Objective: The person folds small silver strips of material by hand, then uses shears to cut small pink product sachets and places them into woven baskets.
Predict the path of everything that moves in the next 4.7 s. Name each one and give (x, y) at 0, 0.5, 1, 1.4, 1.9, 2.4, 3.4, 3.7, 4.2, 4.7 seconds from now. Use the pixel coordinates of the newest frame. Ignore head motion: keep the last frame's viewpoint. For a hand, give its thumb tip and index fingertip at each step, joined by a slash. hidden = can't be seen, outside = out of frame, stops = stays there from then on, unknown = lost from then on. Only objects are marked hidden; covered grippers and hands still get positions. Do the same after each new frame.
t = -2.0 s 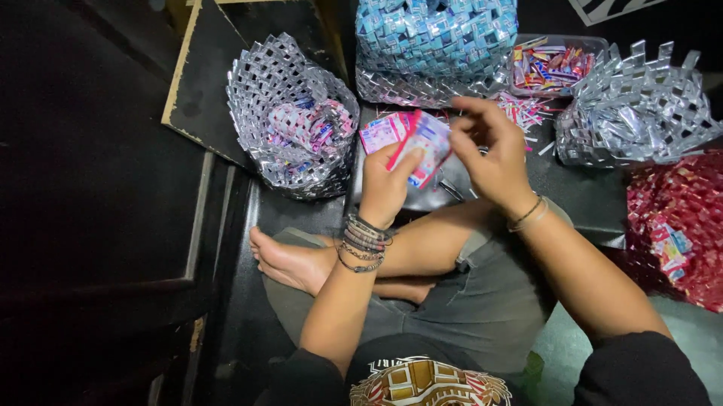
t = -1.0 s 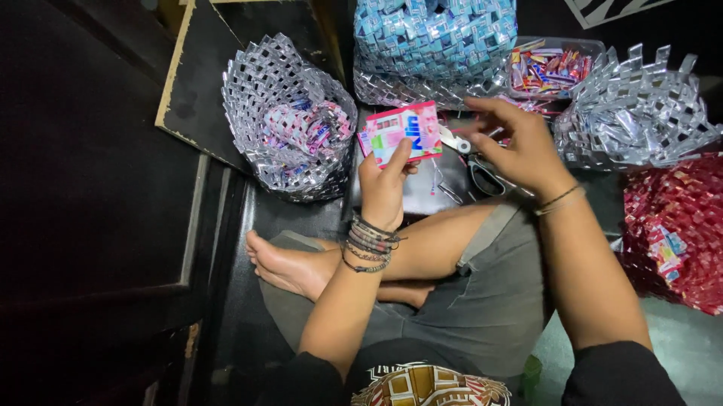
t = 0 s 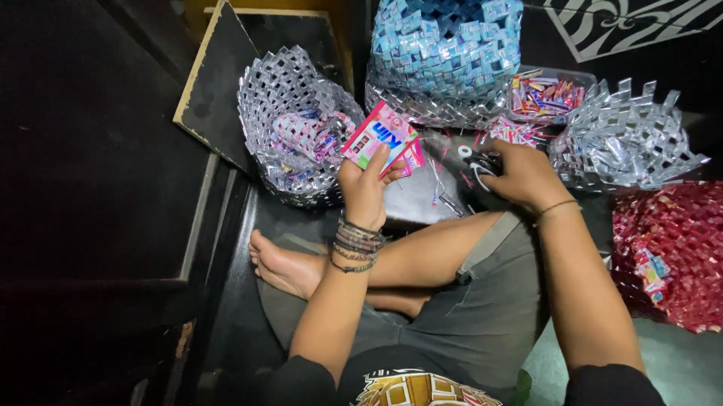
pink Klin sachet: (380, 136) (368, 141) (379, 147) (379, 148) (384, 150) (389, 152) (385, 148) (383, 149) (393, 149) (409, 162)
black-handled shears: (472, 161) (460, 175) (456, 177) (456, 175) (456, 174) (460, 176) (473, 165) (482, 166) (466, 176) (505, 186)
left hand: (385, 148)/(379, 145) (379, 153)/(366, 141) (389, 160)/(378, 148) (389, 160)/(378, 147) (394, 162)/(385, 150) (398, 164)/(387, 152) (392, 159)/(383, 148) (385, 163)/(384, 154) (393, 156)/(391, 163) (406, 155)/(405, 178)
right hand: (485, 181)/(485, 152) (457, 203)/(455, 166) (455, 202)/(453, 169) (454, 202)/(452, 170) (454, 200)/(452, 168) (456, 202)/(454, 171) (468, 184)/(473, 157) (497, 186)/(494, 160) (483, 187)/(484, 167) (414, 170)/(437, 175)

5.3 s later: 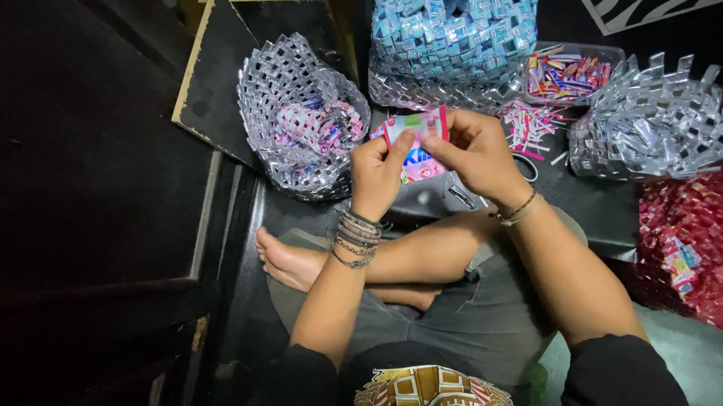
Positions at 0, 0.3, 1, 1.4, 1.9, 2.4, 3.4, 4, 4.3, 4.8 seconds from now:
pink Klin sachet: (418, 143) (423, 140) (427, 142) (424, 145) (428, 137) (428, 136) (426, 131) (427, 130) (426, 130) (432, 137)
left hand: (409, 132)/(397, 175) (412, 144)/(408, 158) (396, 141)/(411, 134) (419, 139)/(417, 134) (425, 135)/(421, 127) (409, 122)/(414, 130) (419, 132)/(414, 122) (418, 130)/(413, 126) (417, 129)/(413, 123) (419, 134)/(423, 146)
right hand: (423, 144)/(433, 145) (430, 131)/(434, 139) (445, 134)/(437, 133) (452, 141)/(429, 146) (429, 129)/(428, 128) (430, 124)/(434, 126) (429, 125)/(438, 140) (448, 110)/(446, 140) (423, 133)/(433, 146) (450, 120)/(448, 149)

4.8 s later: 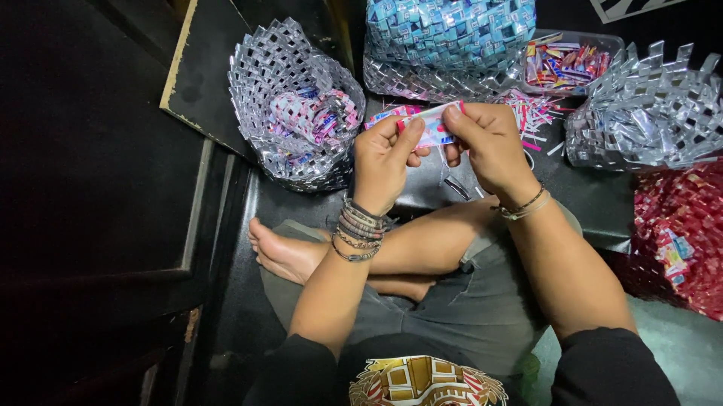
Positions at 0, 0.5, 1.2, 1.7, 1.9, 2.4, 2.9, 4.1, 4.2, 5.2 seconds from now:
pink Klin sachet: (432, 125) (434, 126) (436, 128) (451, 133) (437, 113) (432, 121) (431, 123) (438, 124) (435, 127) (441, 123)
left hand: (419, 122)/(423, 134) (421, 125)/(424, 138) (406, 105)/(417, 147) (429, 132)/(445, 118) (426, 127)/(425, 130) (422, 125)/(420, 150) (420, 126)/(422, 132) (432, 135)/(430, 143) (442, 137)/(436, 146) (418, 126)/(447, 149)
right hand: (450, 107)/(449, 137) (438, 114)/(444, 121) (453, 106)/(455, 122) (462, 104)/(462, 126) (483, 101)/(447, 93) (442, 120)/(449, 127) (445, 114)/(447, 130) (461, 106)/(468, 155) (457, 108)/(461, 155) (467, 109)/(469, 157)

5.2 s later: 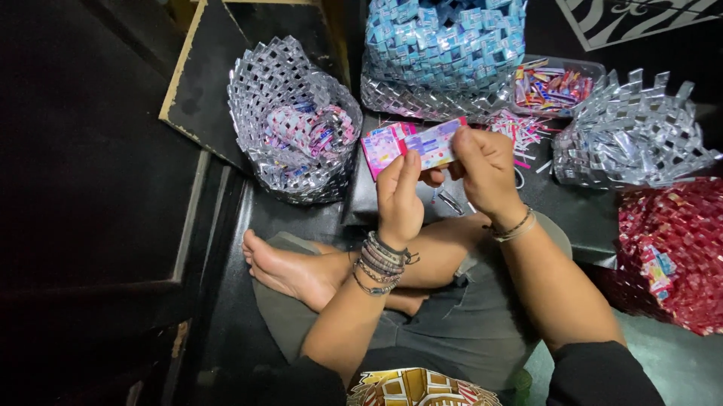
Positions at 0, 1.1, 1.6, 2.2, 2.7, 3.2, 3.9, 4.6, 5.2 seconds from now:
pink Klin sachet: (435, 144) (422, 141) (451, 178) (427, 154) (400, 143) (397, 138) (348, 115) (384, 136) (393, 136)
black-handled shears: (517, 177) (517, 177) (517, 177) (517, 177) (517, 177) (464, 168) (448, 163) (454, 181) (461, 179)
left hand: (414, 147)/(441, 169) (401, 158)/(411, 165) (410, 167)/(416, 171) (407, 157)/(402, 169) (380, 155)/(382, 159) (382, 156)/(383, 160) (342, 141)/(347, 152) (370, 159)/(376, 158) (381, 161)/(388, 162)
right hand: (459, 132)/(461, 177) (472, 126)/(452, 124) (457, 144)/(460, 161) (441, 162)/(443, 125) (492, 179)/(505, 150) (488, 188)/(485, 157) (457, 197)/(443, 150) (461, 213)/(448, 180) (462, 210)/(451, 181)

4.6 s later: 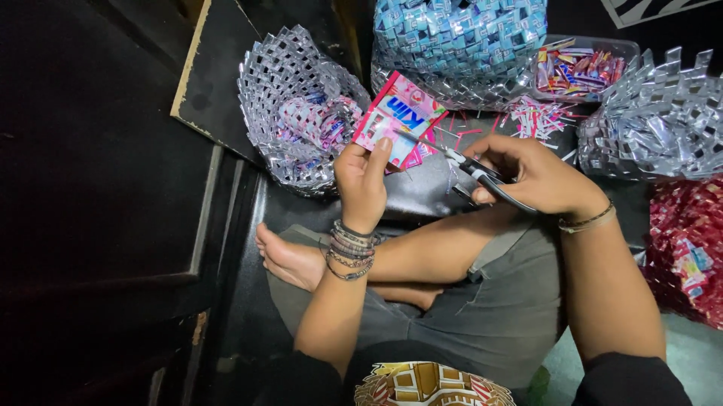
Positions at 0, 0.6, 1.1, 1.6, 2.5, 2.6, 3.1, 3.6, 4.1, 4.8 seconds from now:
pink Klin sachet: (399, 121) (408, 121) (411, 121) (413, 122) (427, 129) (428, 129) (432, 124) (408, 134) (423, 139) (433, 139)
black-handled shears: (471, 168) (484, 165) (483, 163) (480, 164) (477, 164) (476, 163) (476, 160) (498, 156) (490, 153) (490, 153)
left hand: (384, 145)/(391, 144) (396, 147)/(403, 147) (398, 148)/(406, 146) (393, 137)/(394, 133) (407, 137)/(408, 137) (409, 137)/(412, 137) (414, 133)/(416, 133) (398, 125)/(403, 125) (432, 131)/(421, 152) (432, 148)/(433, 163)
right hand: (479, 201)/(467, 167) (480, 198)/(470, 168) (483, 198)/(473, 165) (482, 200)/(474, 166) (478, 196)/(473, 164) (477, 196)/(473, 164) (475, 191)/(473, 161) (519, 179)/(514, 143) (472, 146)/(469, 134) (442, 144)/(455, 138)

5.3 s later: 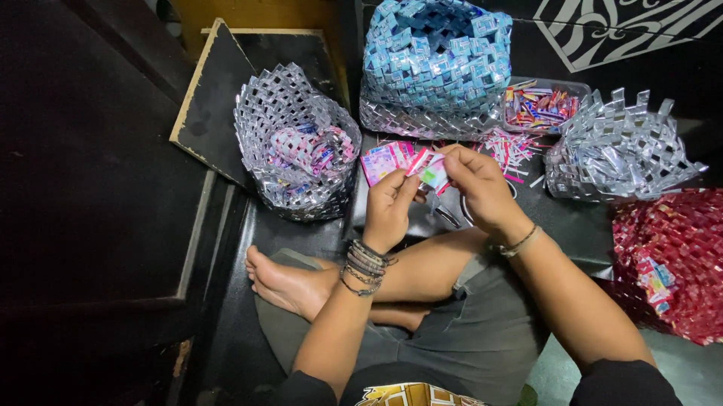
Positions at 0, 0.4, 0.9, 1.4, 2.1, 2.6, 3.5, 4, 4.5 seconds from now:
pink Klin sachet: (430, 170) (430, 167) (392, 179) (389, 185) (395, 182) (395, 178) (397, 191) stops
black-handled shears: (467, 205) (467, 205) (467, 205) (467, 205) (466, 178) (461, 182) (452, 199) stops
left hand: (416, 176)/(424, 191) (394, 173)/(406, 171) (406, 177)/(413, 178) (398, 180)/(410, 177) (404, 179)/(413, 196) (407, 175)/(411, 202) (404, 196)/(415, 196) (404, 198)/(414, 197) (406, 201)/(414, 202)
right hand: (449, 165)/(448, 183) (448, 162)/(446, 183) (412, 200)/(408, 203) (462, 189)/(458, 179) (483, 197)/(482, 171) (466, 213)/(459, 173) (468, 231)/(448, 191) stops

